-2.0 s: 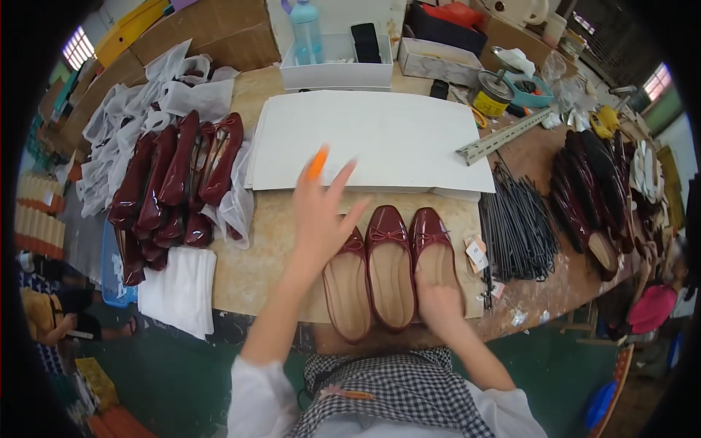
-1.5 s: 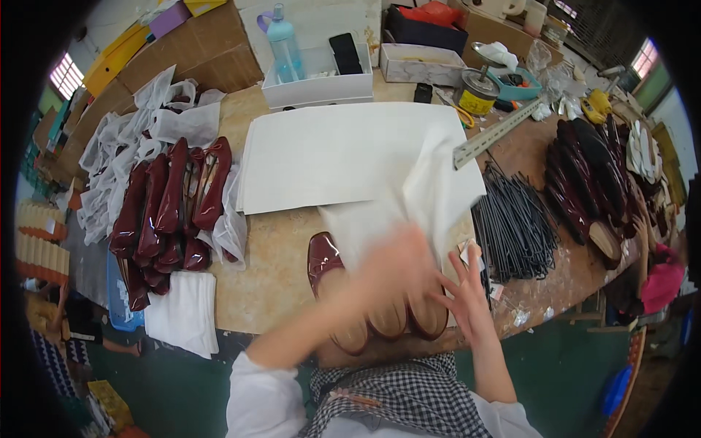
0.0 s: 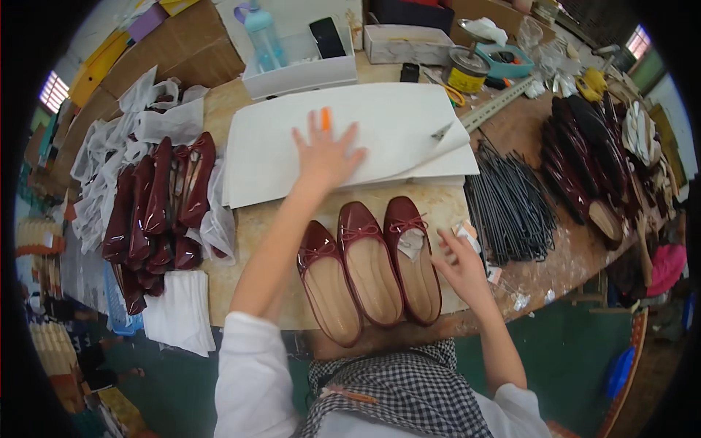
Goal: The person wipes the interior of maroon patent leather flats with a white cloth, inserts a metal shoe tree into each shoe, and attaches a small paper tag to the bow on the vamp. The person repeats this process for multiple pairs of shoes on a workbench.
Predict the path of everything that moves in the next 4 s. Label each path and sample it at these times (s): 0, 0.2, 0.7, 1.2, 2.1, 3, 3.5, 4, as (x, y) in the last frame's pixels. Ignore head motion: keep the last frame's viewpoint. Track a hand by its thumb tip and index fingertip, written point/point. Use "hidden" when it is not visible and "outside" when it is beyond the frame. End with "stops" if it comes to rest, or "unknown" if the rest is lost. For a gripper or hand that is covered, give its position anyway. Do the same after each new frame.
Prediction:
maroon patent flat with bow: (329, 285) (329, 285) (329, 285) (329, 285) (329, 285) (314, 269) (327, 273) (315, 281)
white tissue paper sheet: (350, 140) (348, 140) (377, 270) (371, 257) (363, 236) stops
white tissue paper sheet: hidden hidden (346, 140) (346, 140) (357, 147) (331, 293) (322, 259) (308, 260)
left hand: (364, 165)/(358, 139) (359, 156)/(356, 142) (371, 258)/(366, 237) (409, 322)/(397, 319) (387, 182)/(379, 176) (369, 328)/(361, 322) (372, 327)/(362, 328) (293, 294)/(287, 271)
right hand: (434, 261)/(441, 231) (444, 269)/(452, 237) (398, 296)/(391, 260) (368, 252)/(367, 246) (437, 266)/(442, 235) (338, 275)/(332, 268) (326, 254)/(324, 220) (488, 241)/(494, 246)

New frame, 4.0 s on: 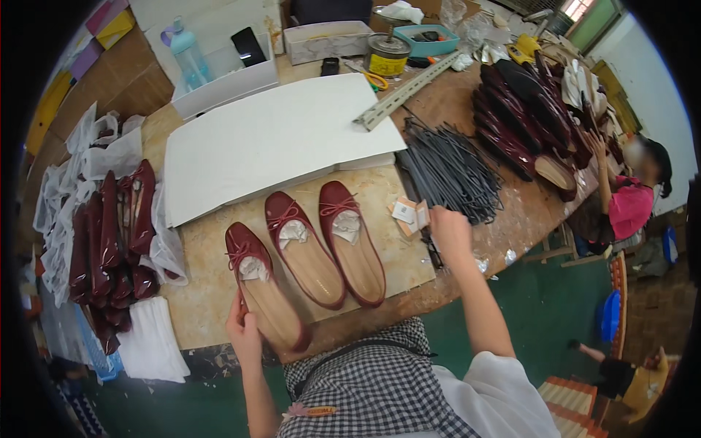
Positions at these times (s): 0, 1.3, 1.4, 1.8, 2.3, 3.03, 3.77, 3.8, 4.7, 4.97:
maroon patent flat with bow: (263, 287) (235, 277) (228, 286) stops
maroon patent flat with bow: (305, 251) (305, 251) (305, 251) (304, 263) (274, 253) (271, 258) (262, 260) stops
maroon patent flat with bow: (352, 243) (352, 243) (352, 243) (352, 243) (352, 243) (352, 243) (352, 243) (352, 243) (301, 248) (317, 255)
white tissue paper sheet: (346, 226) (346, 226) (346, 226) (346, 226) (346, 226) (346, 226) (346, 226) (346, 226) (294, 226) hidden
white tissue paper sheet: (292, 232) (292, 232) (292, 232) (300, 238) (270, 229) (267, 230) hidden hidden hidden hidden
white tissue paper sheet: (253, 268) (235, 264) (233, 264) (225, 267) stops
dark shoe support stick: (430, 239) (239, 297) (224, 301) stops
dark shoe support stick: hidden (433, 227) (434, 228) (410, 218) (303, 249) (301, 253) (263, 280) stops
dark shoe support stick: hidden hidden hidden hidden hidden hidden (439, 241) (435, 239) (320, 240) (328, 247)
left hand: (245, 305)/(236, 283) (241, 290)/(216, 275) (277, 279)/(246, 255) (285, 278)/(297, 265) (272, 276)/(279, 255) (261, 282)/(282, 262) (307, 274)/(278, 244) (329, 270)/(300, 240) (298, 274)/(288, 245) (321, 271)/(310, 251)
right hand: (432, 214)/(439, 218) (421, 211)/(426, 206) (435, 201)/(444, 201) (403, 235)/(406, 222) (323, 283)/(316, 259) (320, 281)/(315, 265) (429, 221)/(435, 217) (430, 222)/(437, 219) (338, 269)/(333, 248) (341, 278)/(336, 259)

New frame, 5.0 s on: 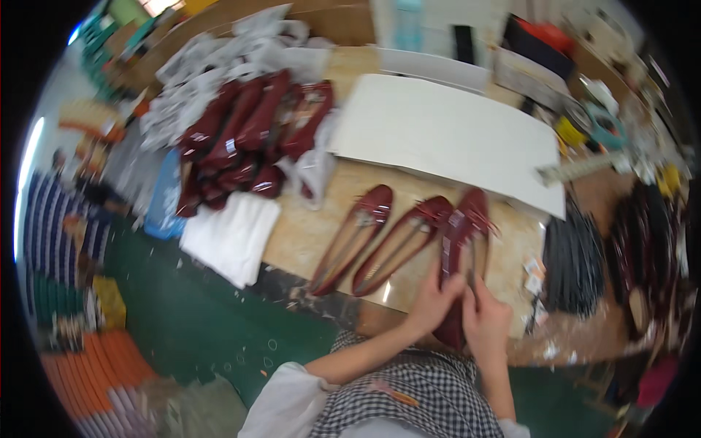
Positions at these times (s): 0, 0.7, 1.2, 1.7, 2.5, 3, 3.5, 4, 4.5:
maroon patent flat with bow: (353, 238) (276, 79) hidden hidden hidden hidden (246, 103) stops
maroon patent flat with bow: (402, 245) (326, 89) hidden hidden hidden hidden (294, 97) stops
maroon patent flat with bow: (462, 263) (347, 111) (283, 112) hidden hidden hidden (314, 119) stops
maroon patent flat with bow: hidden hidden (623, 265) (629, 227) (406, 172) (402, 207) (398, 240) (404, 246) (405, 240)
maroon patent flat with bow: hidden hidden (645, 304) (645, 304) (645, 304) (626, 324) (499, 260) (460, 249) (460, 249)
maroon patent flat with bow: hidden hidden hidden hidden hidden (616, 327) (475, 286) (479, 284) (472, 286)
maroon flat with paper tag: hidden hidden hidden (638, 255) (604, 319) stops
left hand: (453, 277)/(448, 254) (311, 125)/(300, 109) (254, 94)/(252, 81) (530, 269)/(535, 213) (405, 215)/(395, 185) (389, 236)/(372, 199) (396, 281)/(404, 251) (410, 277)/(411, 257) (519, 273)/(527, 257)
right hand: (465, 293)/(470, 274) (515, 308)/(517, 291) (629, 295)/(646, 281) (623, 261)/(631, 243) (614, 314)/(615, 312) (621, 345)/(619, 346) (489, 295)/(493, 283) (478, 318)/(484, 298) (537, 343)/(540, 338)

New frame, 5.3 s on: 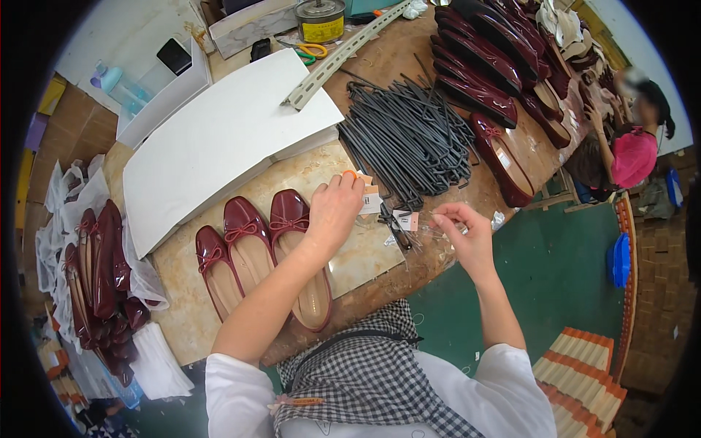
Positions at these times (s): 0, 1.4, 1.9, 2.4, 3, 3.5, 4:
white and orange paper tag: (359, 186) (359, 223) (366, 299) hidden hidden hidden hidden
left hand: (357, 204)/(355, 190) (366, 213)/(365, 208) (304, 253)/(300, 242) (283, 286)/(279, 276) (283, 285)/(279, 276) (287, 278)/(280, 268) (287, 277)/(279, 275)
right hand: (435, 221)/(433, 216) (378, 219)/(376, 214) (333, 247)/(325, 238) (301, 252)/(296, 248) (302, 255)/(298, 250) (300, 264)/(298, 259) (302, 265)/(294, 251)

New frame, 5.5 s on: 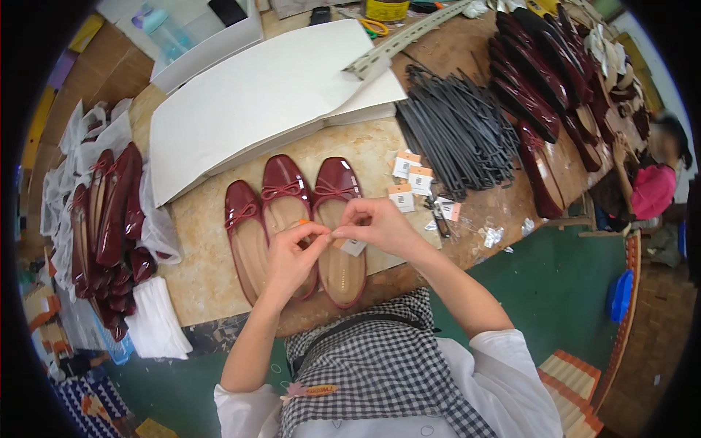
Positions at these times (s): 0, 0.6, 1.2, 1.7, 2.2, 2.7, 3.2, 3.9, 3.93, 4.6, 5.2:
white and orange paper tag: (353, 245) (341, 224) stops
white and orange paper tag: (401, 198) (401, 198) (401, 198) (400, 201) (408, 239) (417, 288) (327, 248) hidden hidden hidden hidden
left hand: (327, 237)/(326, 233) (310, 241)/(319, 212) (383, 206)/(391, 196) (394, 204)/(389, 186) (423, 270)/(424, 260) (404, 287)/(406, 281) (318, 254)/(317, 238) (313, 271)/(313, 263) (311, 272)/(310, 263) (274, 243)/(267, 229) (277, 239)/(272, 228)
right hand: (337, 234)/(343, 231) (349, 219)/(339, 213) (475, 235)/(473, 222) (505, 224)/(506, 223) (444, 251)/(443, 238) (397, 256)/(388, 242) (340, 257)/(334, 244) (332, 260)/(318, 233) (328, 261)/(312, 232) (299, 221)/(300, 218) (297, 225)/(296, 221)

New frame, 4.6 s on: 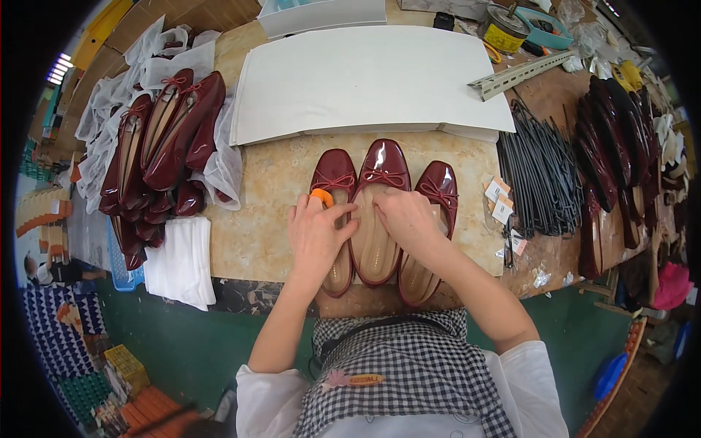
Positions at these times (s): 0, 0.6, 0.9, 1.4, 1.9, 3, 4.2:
left hand: (353, 222)/(350, 207) (358, 219)/(357, 207) (358, 219)/(356, 207) (359, 220)/(359, 206) (358, 219)/(358, 207) (358, 216)/(351, 212) (369, 218)/(369, 214)

